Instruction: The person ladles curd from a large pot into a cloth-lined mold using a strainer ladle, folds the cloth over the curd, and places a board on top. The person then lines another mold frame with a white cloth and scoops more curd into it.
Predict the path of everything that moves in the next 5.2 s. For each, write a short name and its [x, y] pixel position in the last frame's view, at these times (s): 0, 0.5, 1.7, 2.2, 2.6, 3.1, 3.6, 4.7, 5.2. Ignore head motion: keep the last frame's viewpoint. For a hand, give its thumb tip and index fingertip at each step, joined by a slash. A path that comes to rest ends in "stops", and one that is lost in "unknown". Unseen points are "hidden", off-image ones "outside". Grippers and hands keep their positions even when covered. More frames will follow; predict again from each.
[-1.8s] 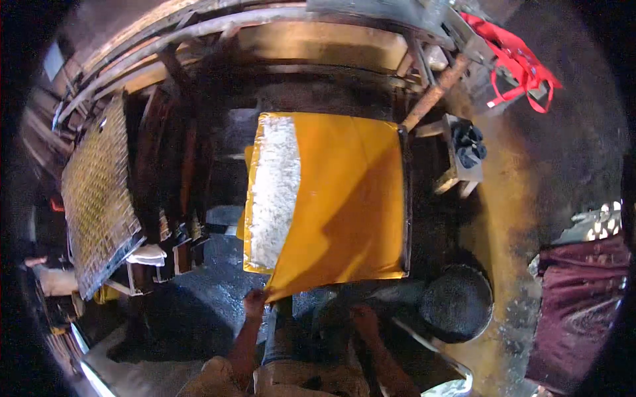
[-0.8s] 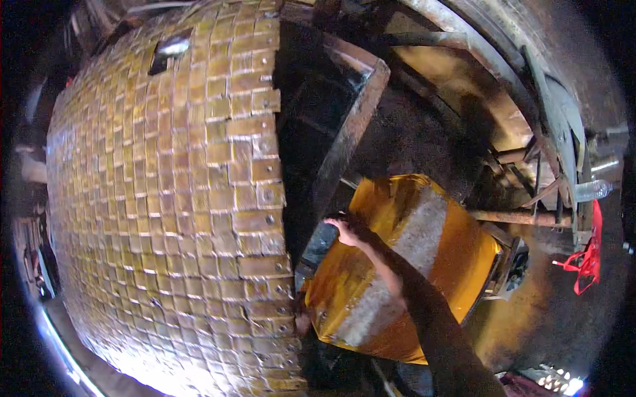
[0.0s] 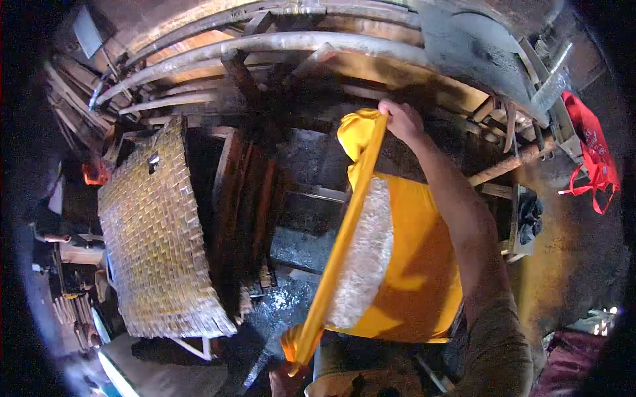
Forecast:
yellow cloth: [393, 248] [403, 257] [400, 265] [400, 276] [400, 276] [400, 276] [400, 276] [400, 276] [382, 335]
woven bamboo mat with a hole: [154, 238] [154, 238] [154, 238] [154, 238] [154, 238] [175, 241] [416, 250] [397, 259] [397, 259]
left hand: [305, 366]/[298, 367] [391, 361]/[385, 364] [410, 352]/[411, 340] [383, 363]/[385, 354] [249, 377]/[245, 369] [151, 368]/[152, 364] [300, 369]/[297, 366] [316, 324]/[311, 320] [332, 324]/[333, 320]
right hand: [382, 118]/[385, 114] [435, 187]/[435, 187] [442, 275]/[440, 275] [420, 334]/[424, 331] [342, 346]/[342, 341] [241, 359]/[243, 349] [463, 367]/[469, 359] [445, 340]/[448, 336] [411, 337]/[411, 334]

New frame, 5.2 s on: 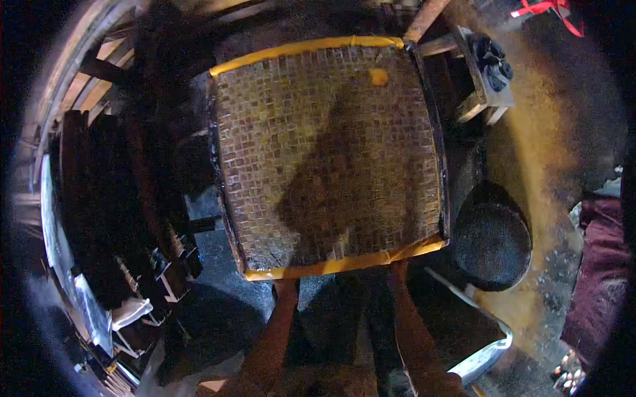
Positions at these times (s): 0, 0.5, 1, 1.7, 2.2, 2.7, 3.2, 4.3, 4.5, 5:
yellow cloth: [343, 264] [350, 267] [352, 302] [325, 176] [325, 176] [322, 133] [298, 54] [281, 179] stops
blue-grey board with battens: [72, 273] [72, 273] [72, 273] [72, 273] [72, 273] [72, 273] [72, 273] [72, 273] [72, 273] [69, 301]
left hand: [281, 269]/[284, 263] [279, 272]/[284, 267] [238, 269]/[268, 255] [225, 240]/[229, 232] [198, 117]/[213, 118] [253, 59]/[248, 66] [247, 53]/[246, 59] [223, 327]/[220, 320] [212, 372]/[212, 369] outside
right hand: [396, 252]/[396, 248] [382, 280]/[384, 276] [458, 258]/[461, 228] [378, 227]/[380, 217] [435, 89]/[428, 89] [349, 22]/[346, 30] [354, 28]/[353, 31] [310, 244]/[312, 242] [102, 313]/[107, 309] [72, 343]/[76, 336]

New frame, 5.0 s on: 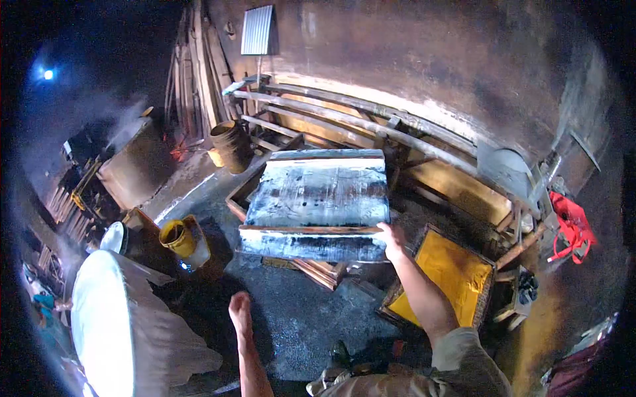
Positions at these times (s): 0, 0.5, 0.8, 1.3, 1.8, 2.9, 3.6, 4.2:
blue-grey board with battens: [318, 203] [426, 283] [449, 301] [468, 277] [462, 278] [460, 278] [457, 275] [450, 284]
left hand: [249, 299]/[249, 297] [348, 301]/[344, 301] [384, 305]/[378, 305] [401, 281]/[401, 280] [396, 288]/[396, 287] [403, 296]/[396, 293] [405, 295]/[396, 293] [327, 341]/[328, 339]
right hand: [382, 227]/[380, 229] [468, 345]/[467, 345] [480, 354]/[479, 355] [497, 318]/[494, 321] [482, 328]/[484, 325] [474, 331]/[476, 330] [475, 330]/[479, 328] [353, 256]/[360, 248]

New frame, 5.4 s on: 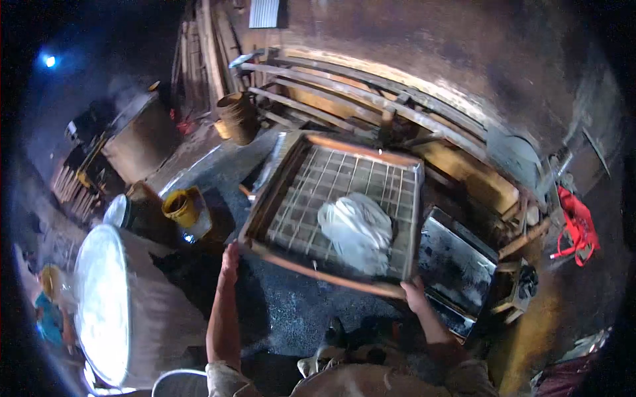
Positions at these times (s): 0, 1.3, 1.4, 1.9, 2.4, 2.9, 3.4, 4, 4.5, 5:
wooden mold frame with grid: [338, 210] [405, 266] [403, 262] [401, 252] [399, 257] stops
left hand: [236, 245]/[239, 242] [353, 239]/[352, 237] [353, 232]/[351, 230] [352, 221]/[345, 223] [314, 261]/[311, 265] [315, 263]/[315, 266] [315, 262]/[313, 266] [313, 265]/[314, 267] [314, 264]/[313, 266] [313, 262]/[315, 262]
right hand: [402, 282]/[404, 272] [469, 318]/[462, 321] [464, 313]/[460, 317] [447, 305]/[456, 310] [425, 347]/[413, 347] [425, 345]/[412, 343] [425, 346]/[416, 344] [423, 350]/[419, 349] stops

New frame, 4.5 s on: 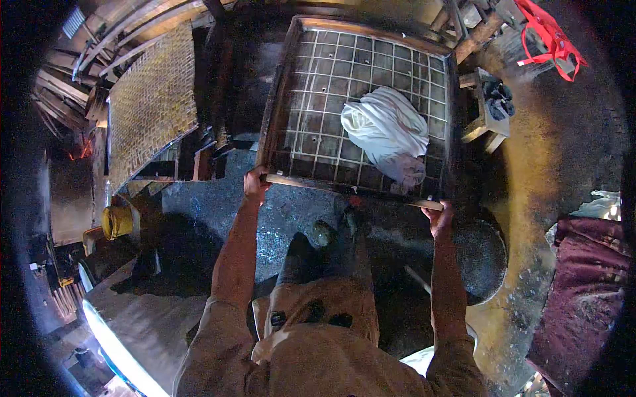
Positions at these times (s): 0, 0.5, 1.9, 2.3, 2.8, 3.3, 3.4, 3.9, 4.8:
wooden mold frame with grid: [361, 109] [364, 110] [361, 121] [359, 119] [361, 117] [364, 100] [375, 105] stops
white cloth: [388, 132] [388, 132] [388, 132] [388, 132] [388, 132] [375, 134] [384, 140] [435, 290] outside
left hand: [265, 168]/[267, 171] [263, 167]/[266, 166] [296, 26]/[296, 36] [294, 34]/[296, 41] [255, 149]/[268, 155] [250, 157]/[262, 165] [253, 174]/[263, 172] [320, 323]/[335, 266] [469, 385]/[493, 384]
right hand: [442, 201]/[436, 201] [446, 200]/[442, 202] [444, 73]/[447, 59] [444, 71]/[447, 55] [446, 79]/[452, 64] [380, 137]/[401, 113] [385, 139]/[408, 120] outside/[527, 365] unknown

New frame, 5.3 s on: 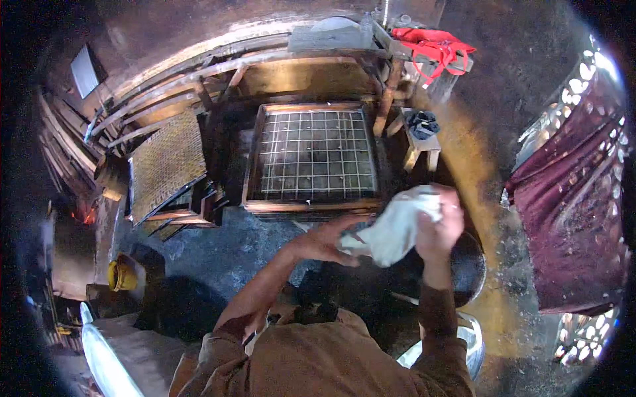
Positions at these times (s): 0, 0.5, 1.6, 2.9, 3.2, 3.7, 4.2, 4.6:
white cloth: [396, 226] [347, 224] [213, 146] [287, 136] [271, 196] [274, 204] [251, 197] [267, 206]
left hand: [355, 259]/[361, 229] [213, 164]/[219, 164] unknown
right hand: [411, 212]/[418, 195] [516, 186]/[521, 175] [284, 255]/[293, 246] unknown

